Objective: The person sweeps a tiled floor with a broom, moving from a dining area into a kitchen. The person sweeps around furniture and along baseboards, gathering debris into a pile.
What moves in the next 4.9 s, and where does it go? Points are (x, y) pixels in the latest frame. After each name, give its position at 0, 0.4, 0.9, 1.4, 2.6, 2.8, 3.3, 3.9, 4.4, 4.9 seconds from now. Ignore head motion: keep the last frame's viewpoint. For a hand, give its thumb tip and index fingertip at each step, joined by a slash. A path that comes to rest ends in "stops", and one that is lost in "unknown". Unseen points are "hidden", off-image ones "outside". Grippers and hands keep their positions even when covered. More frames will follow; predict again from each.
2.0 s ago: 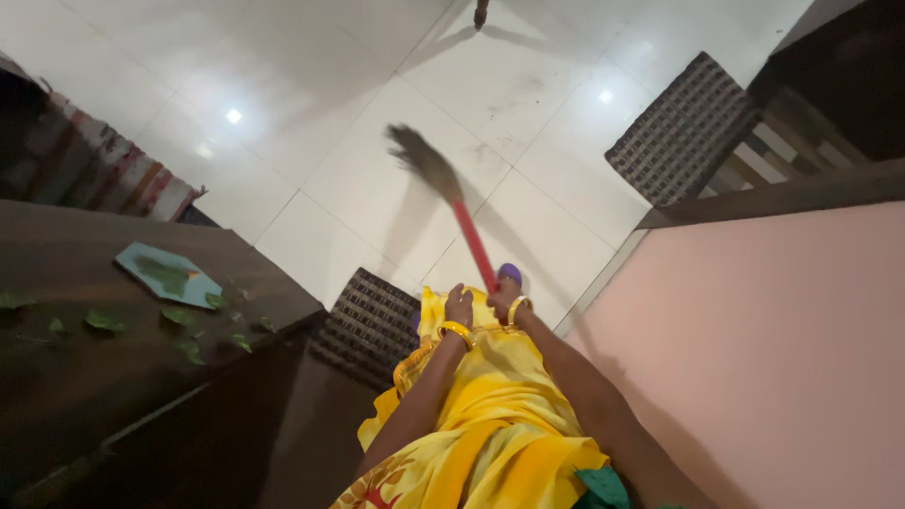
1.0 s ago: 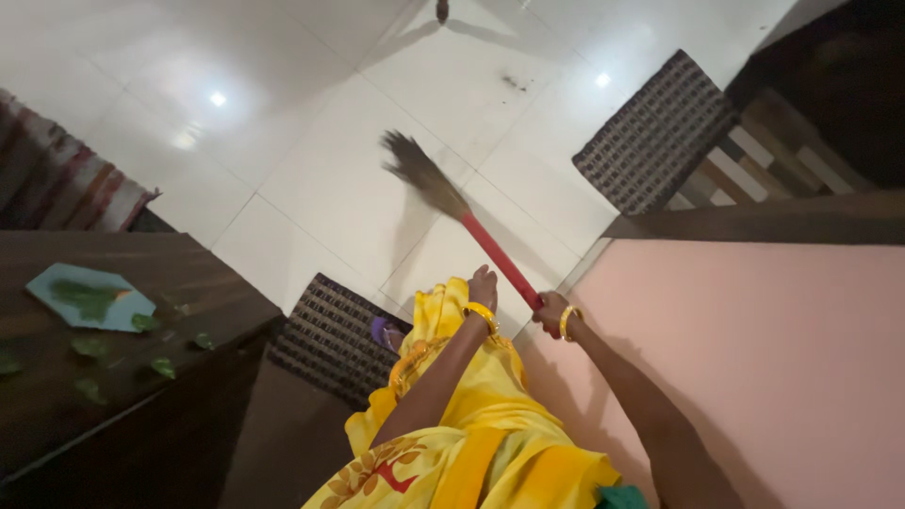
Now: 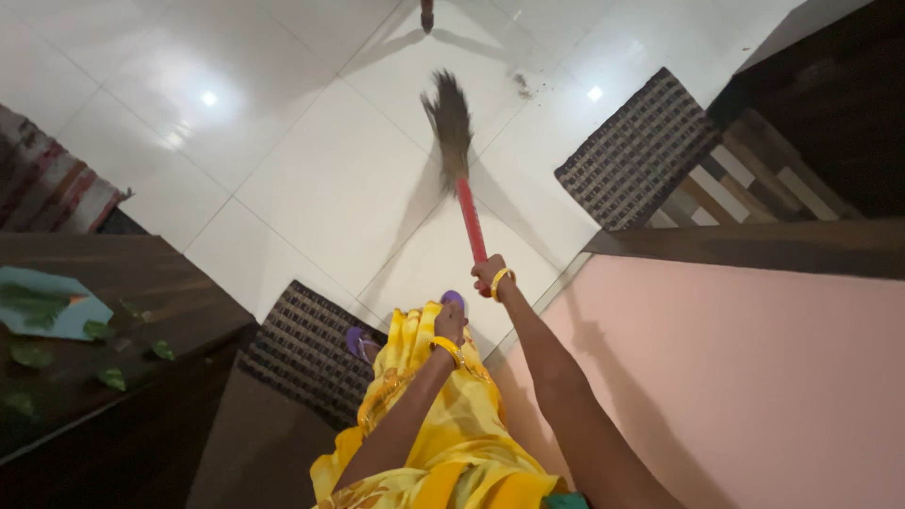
grass broom with red handle: (462, 181) (455, 162) (514, 239) (525, 156) (411, 163) (445, 131) (439, 69) outside outside (514, 6)
left hand: (460, 299)/(463, 298) (497, 295)/(482, 279) (497, 321)/(493, 306) (476, 306)/(474, 296) (438, 253)/(435, 249) (407, 227)/(407, 223) (414, 185)/(416, 184) (466, 85)/(468, 91) (475, 70)/(476, 77) (500, 77)/(492, 80)
right hand: (473, 270)/(477, 270) (517, 274)/(528, 265) (587, 323)/(592, 321) (517, 261)/(523, 264) (450, 262)/(455, 258) (447, 225)/(456, 223) (459, 189)/(462, 186) (483, 91)/(487, 86) (488, 39)/(491, 47) (522, 120)/(525, 118)

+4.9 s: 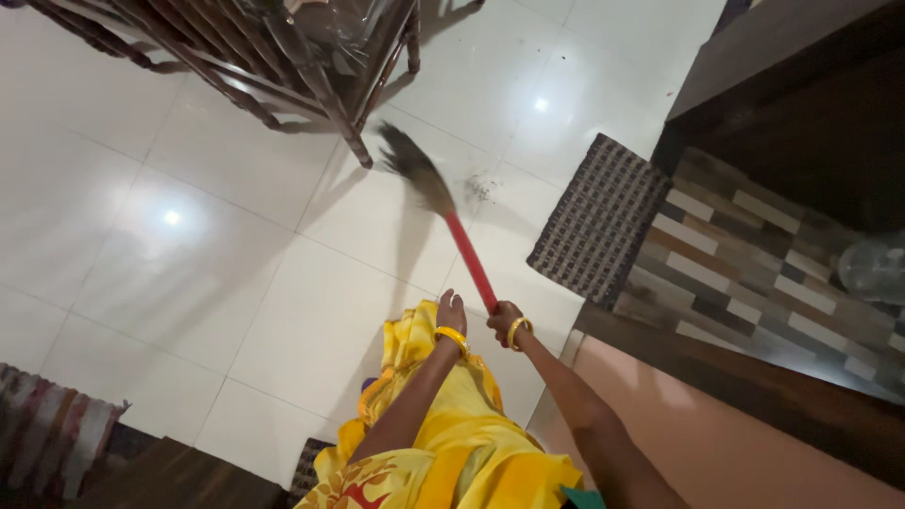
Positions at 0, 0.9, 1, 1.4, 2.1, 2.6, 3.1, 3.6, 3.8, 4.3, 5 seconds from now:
grass broom with red handle: (451, 216) (372, 229) (357, 225) (373, 215) (383, 184) (433, 233) (378, 323) (422, 184) (460, 131) (444, 154) (459, 59)
left hand: (456, 292)/(450, 286) (331, 296)/(341, 289) (312, 299)/(322, 293) (324, 297)/(333, 292) (353, 258)/(361, 253) (337, 274)/(347, 271) (285, 268)/(296, 269) (313, 218)/(323, 217) (336, 204)/(343, 206) (339, 137)/(358, 154) (303, 150)/(319, 170)
right hand: (488, 322)/(491, 316) (363, 324)/(371, 320) (343, 321)/(354, 315) (362, 307)/(370, 303) (362, 275)/(369, 275) (343, 315)/(353, 313) (312, 317)/(313, 328) (351, 191)/(352, 199) (390, 160)/(390, 166) (350, 155)/(345, 157) (405, 88)/(402, 93)

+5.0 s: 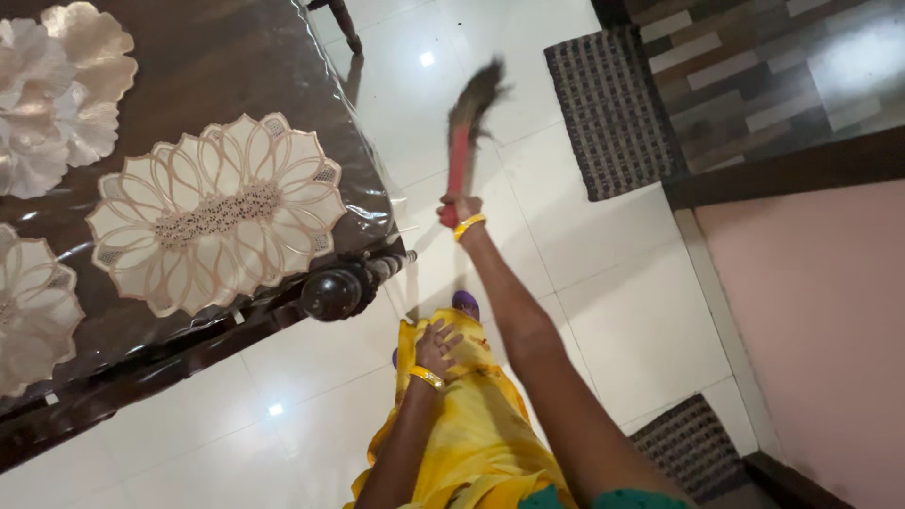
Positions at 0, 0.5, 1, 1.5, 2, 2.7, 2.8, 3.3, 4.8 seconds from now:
grass broom with red handle: (461, 134) (501, 167) (516, 204) (443, 231) (489, 244) (508, 247) (519, 263) (494, 234) (518, 287)
left hand: (429, 320)/(443, 317) (458, 293)/(464, 292) (451, 288)/(468, 284) (402, 355)/(425, 346) (413, 345)/(437, 338) (435, 339)/(450, 330) (438, 334)/(458, 326) (444, 328)/(459, 321) (476, 370)/(494, 358)
right hand: (444, 198)/(443, 202) (491, 253)/(496, 256) (479, 284)/(475, 290) (417, 290)/(415, 295) (446, 329)/(446, 331) (463, 339)/(464, 339) (465, 343)/(466, 344) (478, 297)/(479, 300) (511, 342)/(513, 338)

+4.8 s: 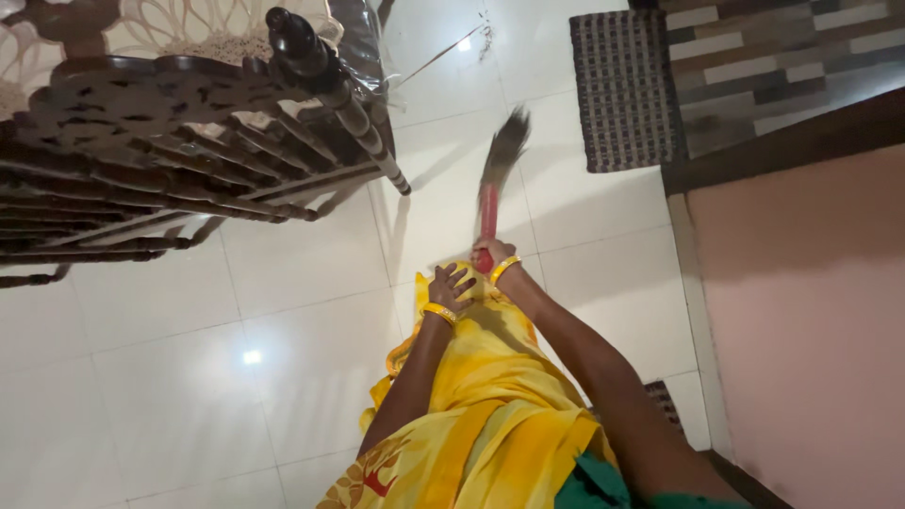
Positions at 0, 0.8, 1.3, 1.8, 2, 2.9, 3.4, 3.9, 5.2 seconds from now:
grass broom with red handle: (489, 188) (493, 82) (458, 61) (483, 6) (503, 72) (542, 57) (582, 23) (537, 42) outside
loose broom straw: (441, 54) outside outside stops
left hand: (436, 262)/(456, 261) (515, 183)/(527, 183) (513, 171)/(525, 167) (526, 166)/(524, 166) (538, 149)/(533, 151) (558, 150)/(562, 150) (567, 142)/(565, 142) (567, 140)/(566, 141) (474, 86)/(483, 98)
right hand: (474, 240)/(477, 239) (550, 169)/(550, 165) (525, 140)/(526, 135) (523, 113)/(527, 108) (588, 152)/(586, 146) (642, 130)/(640, 122) (645, 84)/(641, 81) (595, 127)/(597, 127) (498, 40)/(500, 47)

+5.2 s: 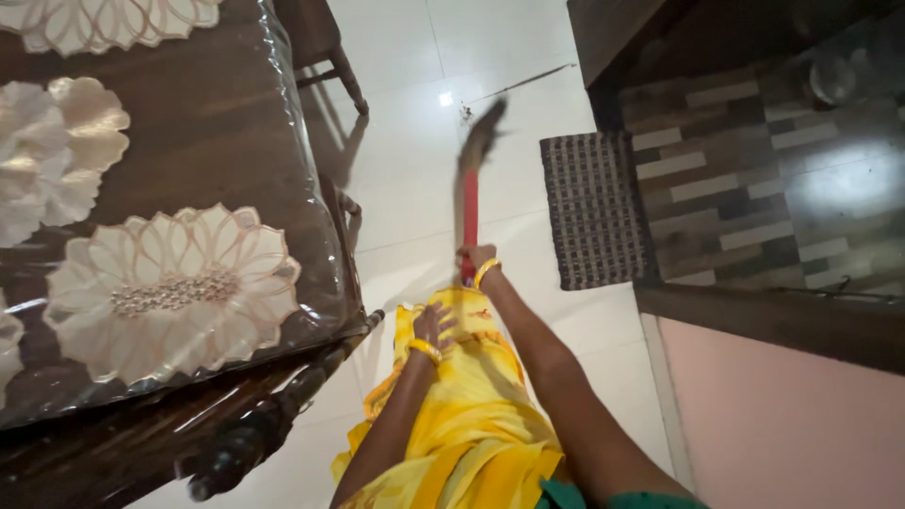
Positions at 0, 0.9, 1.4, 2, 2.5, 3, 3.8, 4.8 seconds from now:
grass broom with red handle: (471, 174) (557, 83) (559, 73) (530, 124) (522, 111) (530, 38) (661, 106) (574, 64)
left hand: (435, 297)/(446, 296) (519, 205)/(519, 211) (516, 207)/(516, 212) (502, 220)/(497, 218) (484, 243)/(487, 244) (535, 127)/(516, 131) (647, 200)/(643, 178) outside
right hand: (459, 248)/(462, 252) (547, 201)/(547, 199) (549, 156)/(551, 161) (522, 207)/(528, 214) (528, 255)/(530, 251) (579, 293)/(593, 263) outside (566, 102)/(572, 96)

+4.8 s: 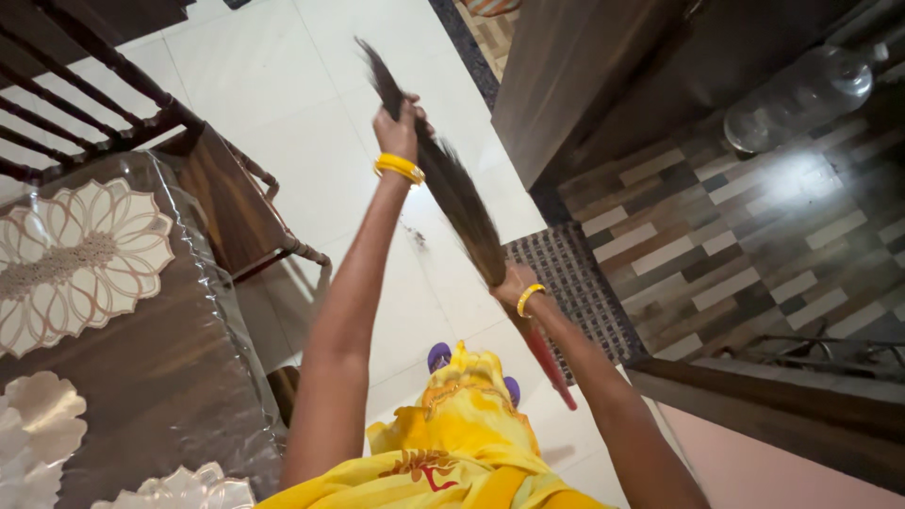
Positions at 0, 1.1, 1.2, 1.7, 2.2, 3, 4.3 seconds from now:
grass broom with red handle: (488, 269) (555, 308) (552, 313) (514, 258) (525, 252) (741, 352) (892, 233)
left hand: (410, 101)/(416, 105) (392, 116)/(375, 113) (389, 117)/(381, 121) (471, 284)/(453, 235) (556, 302)/(549, 299) (730, 350)/(696, 329) (843, 236)/(837, 247)
right hand: (493, 287)/(499, 276) (544, 307)/(564, 303) (539, 304)/(557, 296) (506, 279)/(522, 270) (525, 274)/(548, 250) (709, 396)/(711, 397) (859, 240)/(851, 250)

